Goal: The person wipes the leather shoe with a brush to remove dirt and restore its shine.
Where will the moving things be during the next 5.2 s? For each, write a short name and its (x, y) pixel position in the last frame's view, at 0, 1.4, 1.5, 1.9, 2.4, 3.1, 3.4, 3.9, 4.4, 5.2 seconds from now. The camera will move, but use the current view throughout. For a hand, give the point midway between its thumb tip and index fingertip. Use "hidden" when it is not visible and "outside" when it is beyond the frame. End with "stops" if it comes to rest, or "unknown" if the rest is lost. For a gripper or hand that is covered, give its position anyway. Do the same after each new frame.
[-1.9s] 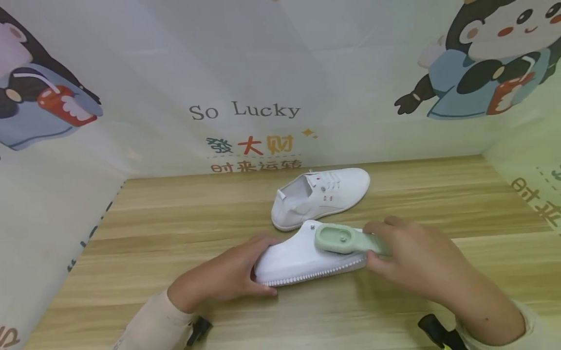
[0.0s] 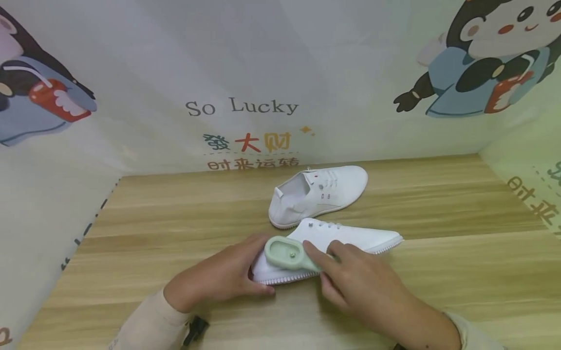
white leather shoe: (323, 239) (320, 250) (320, 250) (320, 250) (318, 256) (324, 239) (323, 239) (314, 267) (317, 251) (319, 250)
light green shoe brush: (302, 257) (370, 234) (374, 233) (378, 232) (350, 237) (304, 257) (305, 256) (332, 248) (359, 241) (362, 233)
right hand: (305, 253) (369, 227) (373, 226) (374, 225) (350, 230) (309, 252) (309, 253) (335, 244) (358, 236) (359, 229)

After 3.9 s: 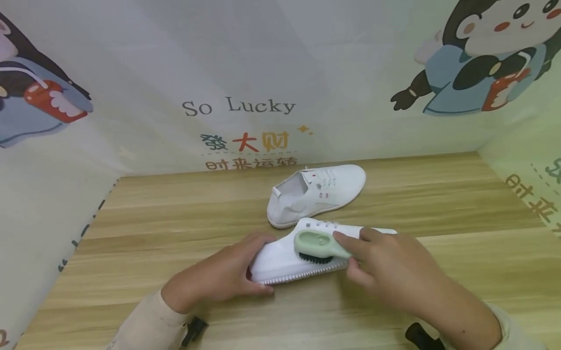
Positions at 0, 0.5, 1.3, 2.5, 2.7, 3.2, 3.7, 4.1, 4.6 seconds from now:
white leather shoe: (312, 266) (315, 250) (317, 250) (323, 241) (325, 240) (311, 268) (315, 251) (318, 250) (313, 264)
light green shoe brush: (330, 247) (357, 240) (360, 232) (301, 258) (306, 257) (327, 248) (357, 238) (365, 233) (322, 245)
right hand: (333, 243) (355, 235) (356, 228) (304, 259) (308, 255) (329, 246) (356, 232) (362, 226) (324, 244)

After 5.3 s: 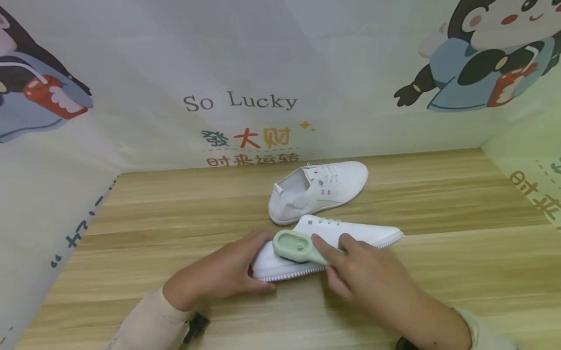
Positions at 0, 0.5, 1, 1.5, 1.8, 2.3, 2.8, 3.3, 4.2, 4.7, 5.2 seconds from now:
white leather shoe: (328, 235) (314, 265) (313, 249) (322, 249) (318, 241) (316, 252) (314, 252) (310, 250) (308, 245) stops
light green shoe brush: (308, 249) (334, 245) (352, 242) (366, 220) (375, 201) (378, 205) (378, 207) (378, 211) (376, 222) (369, 225) (377, 223)
left hand: (273, 255) (273, 256) (273, 256) (272, 256) (265, 248) (258, 244) (256, 239) (259, 252) stops
right hand: (311, 247) (338, 243) (355, 239) (371, 221) (378, 208) (377, 208) (376, 210) (374, 214) (370, 226) (362, 233) (368, 230)

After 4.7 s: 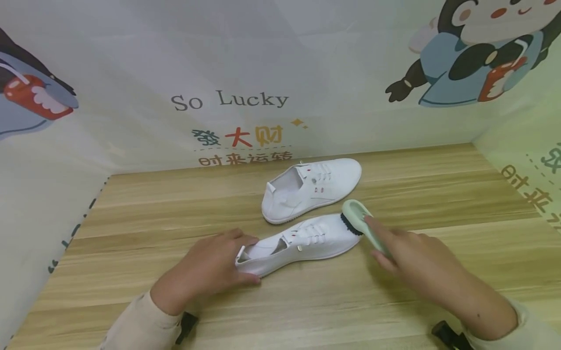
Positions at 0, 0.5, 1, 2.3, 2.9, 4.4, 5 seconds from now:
light green shoe brush: (362, 223) (371, 221) (364, 224) (369, 222) (354, 232) (355, 228) (365, 223)
right hand: (355, 231) (362, 228) (357, 232) (364, 231) (352, 242) (354, 237) (362, 231)

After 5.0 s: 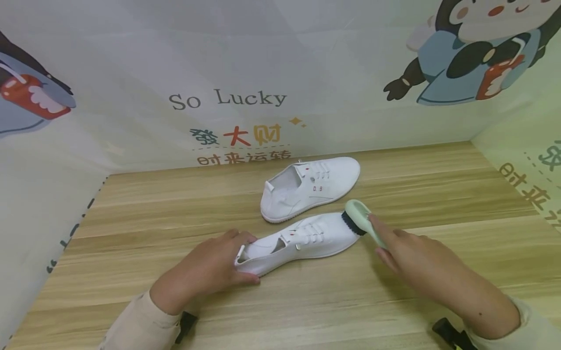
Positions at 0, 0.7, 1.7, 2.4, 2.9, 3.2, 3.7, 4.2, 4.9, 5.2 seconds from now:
light green shoe brush: (364, 222) (350, 227) (359, 224) (354, 226) (364, 220) (368, 219) (360, 224) (360, 225) (371, 219) (365, 220)
right hand: (360, 229) (350, 236) (354, 231) (351, 235) (357, 230) (360, 227) (352, 232) (353, 233) (362, 227) (359, 229)

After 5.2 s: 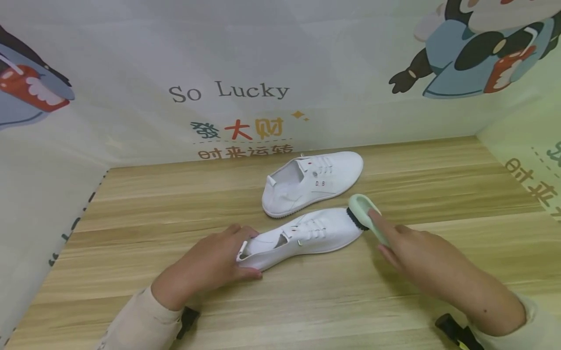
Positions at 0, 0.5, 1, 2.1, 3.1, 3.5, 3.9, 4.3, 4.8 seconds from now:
light green shoe brush: (368, 216) (360, 221) (373, 215) (367, 219) (366, 218) (366, 219) (356, 223) (358, 222) (363, 219)
right hand: (361, 225) (357, 231) (364, 225) (360, 231) (362, 228) (360, 229) (353, 234) (354, 232) (359, 229)

